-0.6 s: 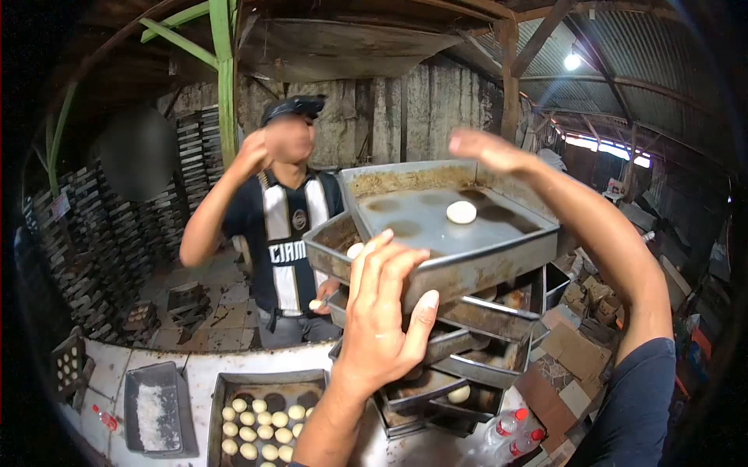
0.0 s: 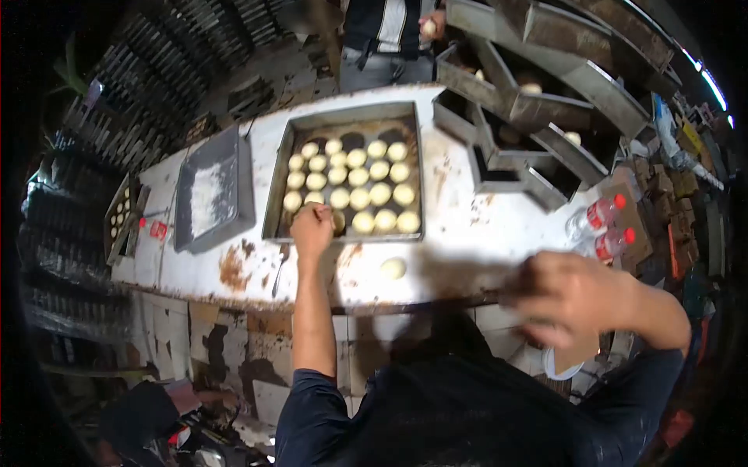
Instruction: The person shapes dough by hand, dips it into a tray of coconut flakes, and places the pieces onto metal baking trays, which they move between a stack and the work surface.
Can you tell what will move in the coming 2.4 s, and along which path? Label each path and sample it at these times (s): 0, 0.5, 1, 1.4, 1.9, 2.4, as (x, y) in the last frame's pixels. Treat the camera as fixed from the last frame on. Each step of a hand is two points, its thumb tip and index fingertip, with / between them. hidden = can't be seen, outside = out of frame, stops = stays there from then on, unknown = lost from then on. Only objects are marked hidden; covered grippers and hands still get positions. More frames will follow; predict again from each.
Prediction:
pale dough ball: hidden (335, 222) (335, 222) (335, 222) (333, 220) (268, 337)
left hand: (323, 205)/(321, 206) (332, 231)/(329, 229) (329, 225)/(328, 227) (329, 226)/(327, 227) (374, 217)/(354, 215) (300, 368)/(211, 340)
right hand: (523, 324)/(518, 304) (383, 275)/(389, 266) unknown

